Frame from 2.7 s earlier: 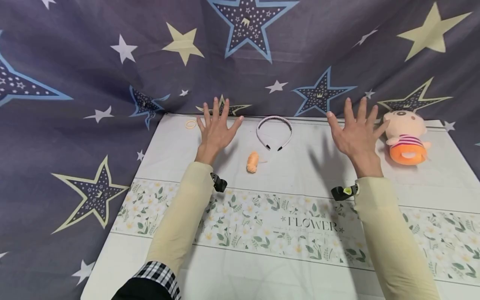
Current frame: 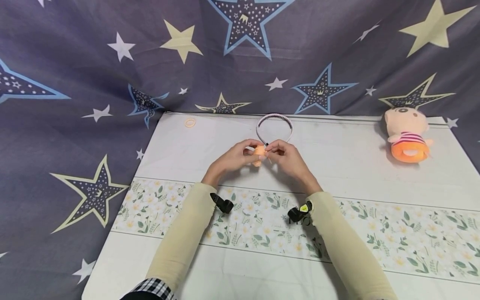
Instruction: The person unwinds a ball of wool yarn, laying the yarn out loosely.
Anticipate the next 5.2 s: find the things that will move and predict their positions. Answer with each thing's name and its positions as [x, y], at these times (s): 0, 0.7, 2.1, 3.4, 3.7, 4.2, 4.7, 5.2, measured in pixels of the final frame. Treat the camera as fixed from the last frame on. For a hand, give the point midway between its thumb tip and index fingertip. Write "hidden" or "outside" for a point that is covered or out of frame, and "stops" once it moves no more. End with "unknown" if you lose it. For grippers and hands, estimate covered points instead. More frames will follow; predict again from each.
orange ball of wool yarn: [259, 153] [254, 146] [239, 139] [234, 136] [235, 136] [237, 137] [241, 136] [243, 136]
left hand: [258, 152] [251, 145] [236, 138] [230, 133] [231, 133] [233, 133] [237, 135] [240, 134]
right hand: [261, 152] [274, 143] [335, 149] [383, 173] [382, 178] [374, 170] [329, 147] [277, 142]

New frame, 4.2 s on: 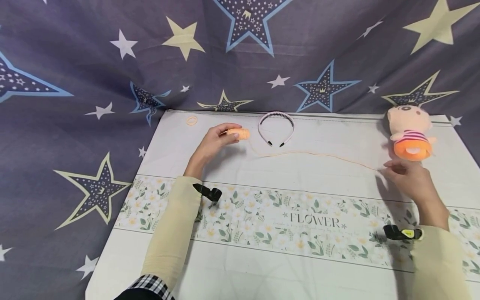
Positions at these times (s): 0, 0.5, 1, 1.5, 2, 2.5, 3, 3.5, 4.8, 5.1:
orange ball of wool yarn: [239, 134] [243, 134] [246, 134] [249, 134] [249, 134] [248, 133] [244, 132] [241, 132] stops
right hand: [377, 168] [332, 145] [280, 140] [253, 144] [259, 140] [271, 137] [291, 137] [315, 139] [368, 157] [364, 160]

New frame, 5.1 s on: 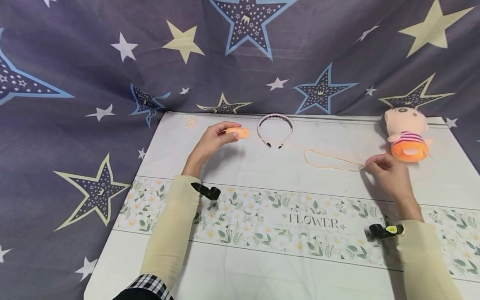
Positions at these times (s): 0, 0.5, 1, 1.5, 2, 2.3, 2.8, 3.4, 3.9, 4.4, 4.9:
orange ball of wool yarn: [239, 133] [241, 132] [243, 132] [245, 132] [248, 134] [248, 134] [248, 134] [246, 133] [246, 133] [244, 133] [242, 132]
left hand: [235, 130] [237, 130] [238, 130] [241, 131] [244, 132] [244, 132] [243, 132] [241, 131] [241, 131] stops
right hand: [362, 162] [358, 159] [333, 145] [291, 137] [259, 140] [255, 140] [265, 136] [285, 138] [307, 142] [324, 144] [348, 149]

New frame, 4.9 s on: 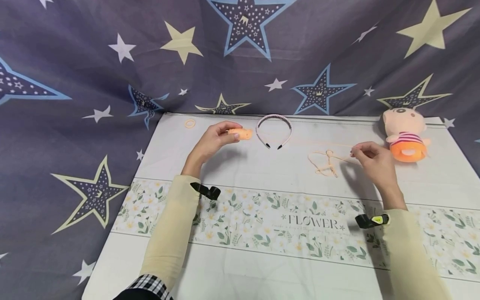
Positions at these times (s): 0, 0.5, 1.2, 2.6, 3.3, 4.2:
right hand: [347, 149] [380, 160] [379, 168] [288, 137] [252, 139] [258, 140]

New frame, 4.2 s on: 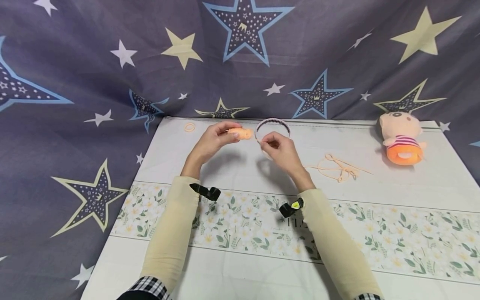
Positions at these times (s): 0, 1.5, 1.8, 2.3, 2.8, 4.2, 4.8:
right hand: [257, 143] [327, 146] [341, 148] [362, 152] [371, 158] [332, 145] [287, 138]

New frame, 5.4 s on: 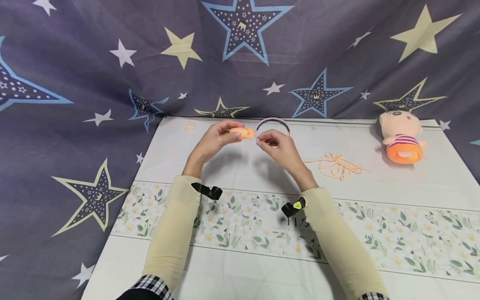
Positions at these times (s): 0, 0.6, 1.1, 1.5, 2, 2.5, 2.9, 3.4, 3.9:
orange ball of wool yarn: [244, 133] [242, 132] [240, 132] [239, 131] [238, 131] [236, 130] [235, 129] stops
left hand: [237, 131] [236, 130] [234, 129] [233, 129] [232, 129] [230, 128] stops
right hand: [254, 141] [262, 136] [288, 135] [314, 136] [335, 143] [352, 150] [362, 152] [367, 158] [362, 161]

